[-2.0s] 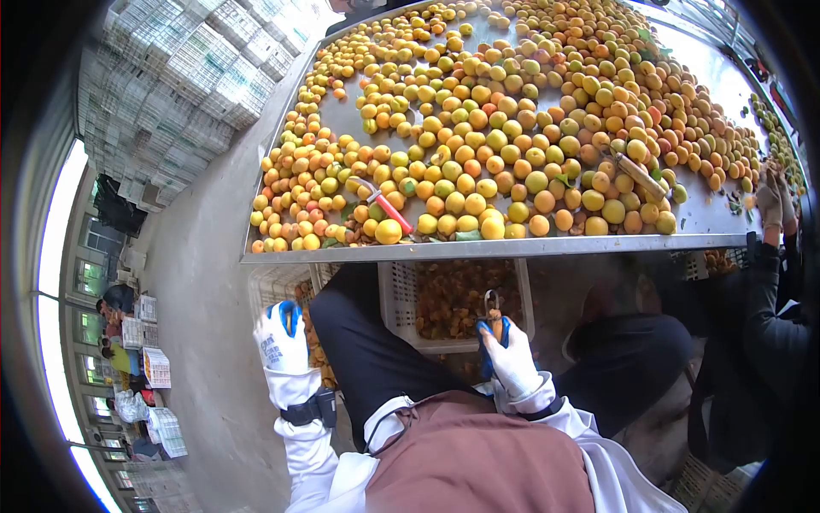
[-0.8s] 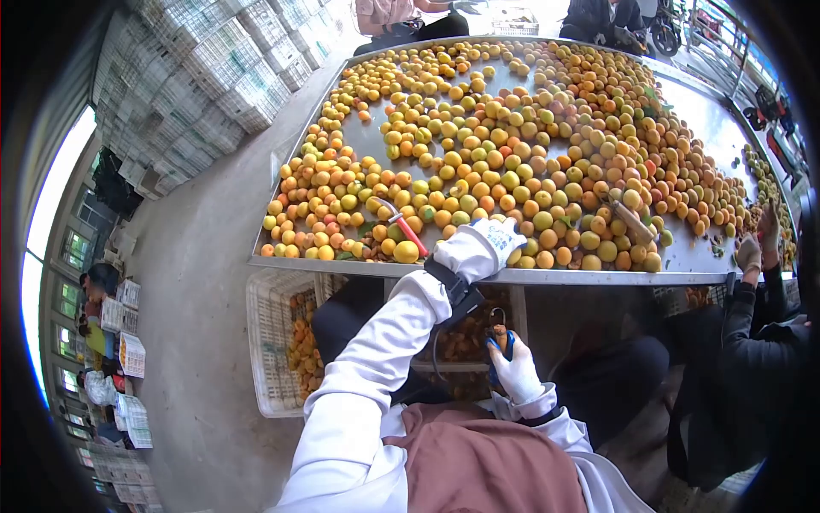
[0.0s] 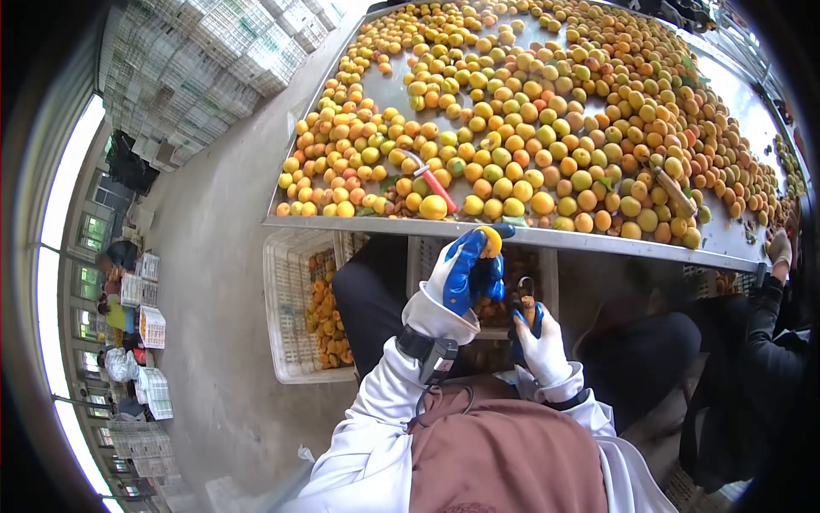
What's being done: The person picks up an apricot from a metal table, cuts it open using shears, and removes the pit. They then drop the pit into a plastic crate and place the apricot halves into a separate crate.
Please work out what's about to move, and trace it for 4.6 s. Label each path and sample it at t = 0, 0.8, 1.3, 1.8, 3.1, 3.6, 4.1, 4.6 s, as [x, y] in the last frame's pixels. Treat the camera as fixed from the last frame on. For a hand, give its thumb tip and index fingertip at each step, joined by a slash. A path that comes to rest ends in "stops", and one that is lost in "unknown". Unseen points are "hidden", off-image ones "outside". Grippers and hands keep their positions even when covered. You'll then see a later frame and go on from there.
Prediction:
wooden-handled pitting tool: [527, 303] [498, 321] [499, 324] [500, 323] [498, 327] [488, 339] [502, 325] [524, 311]
yellow apricot: [488, 242] [491, 299] [487, 302] [488, 302] [492, 302] [490, 303] [498, 298] [516, 302]
left hand: [480, 238]/[505, 234] [479, 278]/[501, 286] [468, 271]/[494, 292] [475, 267]/[501, 295] [477, 262]/[499, 298] [479, 265]/[494, 304] [485, 272]/[510, 278] [510, 285]/[533, 289]
right hand: [515, 320]/[518, 310] [492, 337]/[495, 330] [490, 336]/[494, 333] [492, 334]/[487, 341] [493, 338]/[488, 348] [489, 354]/[481, 357] [495, 343]/[505, 331] [509, 326]/[522, 307]

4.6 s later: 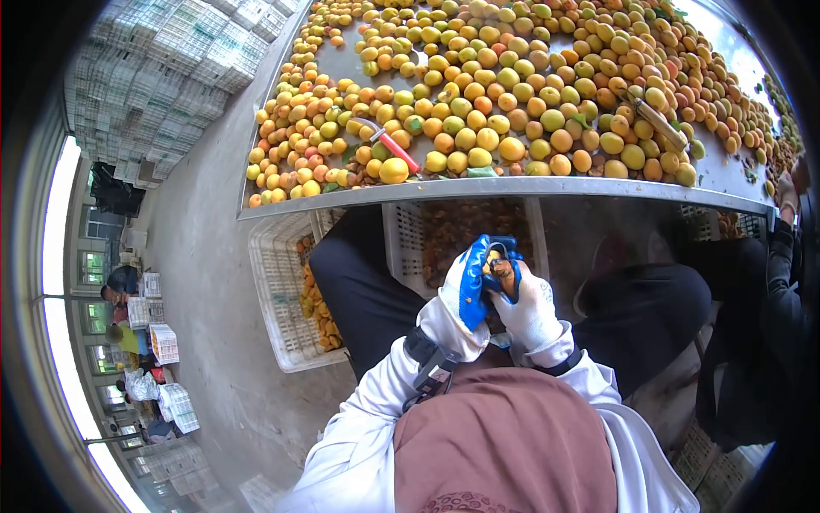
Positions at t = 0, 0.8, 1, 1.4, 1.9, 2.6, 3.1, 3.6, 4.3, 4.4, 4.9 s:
wooden-handled pitting tool: [502, 269] [502, 268] [504, 269] [520, 267] [559, 253] [551, 260] [494, 279] [494, 279] [486, 286] stops
yellow apricot: hidden hidden hidden hidden [506, 182] [515, 257] [478, 252] [485, 259] [475, 269] stops
left hand: [481, 242]/[509, 244] [310, 205]/[299, 187] [421, 95]/[402, 79] [458, 94]/[438, 82] [500, 200]/[509, 161] [500, 260]/[515, 233] [458, 235]/[491, 232] [464, 237]/[496, 242] [461, 230]/[485, 253] [457, 228]/[482, 255] [452, 225]/[487, 255]
right hand: [487, 287]/[500, 264] [488, 284]/[497, 274] [491, 285]/[497, 278] [507, 281]/[510, 276] [535, 264]/[534, 261] [517, 270]/[524, 258] [487, 293]/[484, 294] [485, 292]/[494, 281] [486, 288]/[482, 304] [488, 291]/[484, 310] [476, 302]/[470, 301]

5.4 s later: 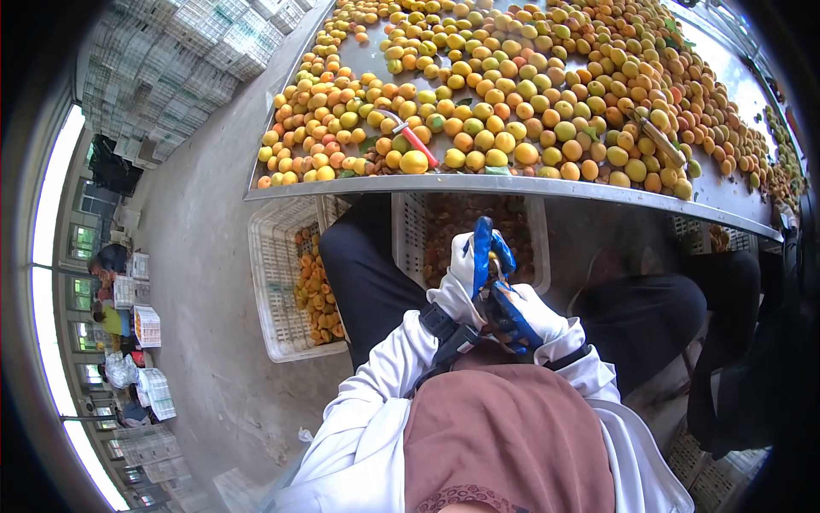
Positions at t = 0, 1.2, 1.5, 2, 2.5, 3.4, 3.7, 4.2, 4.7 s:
wooden-handled pitting tool: [497, 278] [489, 297] [495, 279] [552, 256] [585, 254] [620, 162] [588, 149] [612, 159] [603, 143]
yellow apricot: [492, 262] [474, 269] [476, 263] [481, 245] [269, 274] hidden hidden hidden hidden
orange apricot: [525, 154] [525, 154] [525, 154] [525, 154] [525, 154] [525, 154] [525, 154] [525, 154] [527, 170]
left hand: [479, 218]/[504, 263] [473, 223]/[473, 272] [461, 211]/[484, 253] [455, 209]/[491, 224] [246, 258]/[243, 248] [402, 155]/[392, 143] [430, 153]/[421, 148] [485, 149]/[483, 132] [525, 166]/[520, 150]
right hand: [497, 287]/[487, 308] [480, 308]/[475, 299] [493, 294]/[480, 307] [528, 262]/[531, 251] [565, 254]/[561, 249] [622, 176]/[628, 149] [578, 149]/[584, 132] [523, 154]/[535, 145] [596, 142]/[608, 126]

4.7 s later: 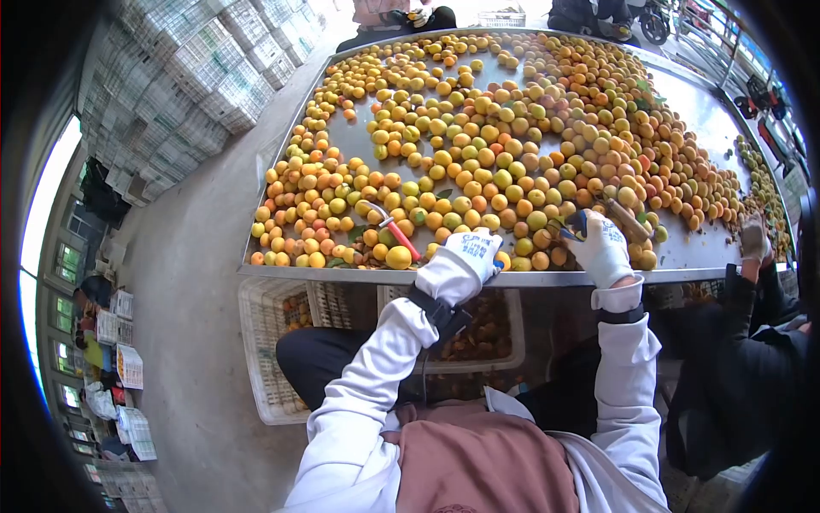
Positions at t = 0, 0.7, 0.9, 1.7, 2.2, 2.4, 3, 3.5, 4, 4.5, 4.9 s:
wooden-handled pitting tool: [570, 233] [584, 226] [565, 238] [502, 292] [488, 304] [487, 305] [478, 314] [472, 323] [480, 341] [484, 334] [555, 304]
orange apricot: [501, 260] [494, 232] [473, 246] [466, 277] [463, 290] [467, 290] [464, 296] [461, 298] [465, 311] hidden hidden
left hand: [498, 262]/[495, 246] [483, 227]/[500, 216] [452, 237]/[481, 226] [448, 268]/[478, 262] [445, 266]/[477, 276] [444, 268]/[474, 276] [442, 270]/[476, 286] [431, 268]/[472, 289] [447, 276]/[467, 301] [318, 297]/[325, 293] [393, 271]/[389, 253]
right hand: [563, 235]/[576, 218] [575, 263]/[584, 235] [565, 257]/[577, 238] [506, 315]/[509, 297] [487, 323]/[494, 316] [484, 323]/[491, 317] [474, 326]/[470, 336] [467, 337]/[461, 343] [475, 344]/[469, 357] [474, 350]/[479, 346] [538, 320]/[538, 303]

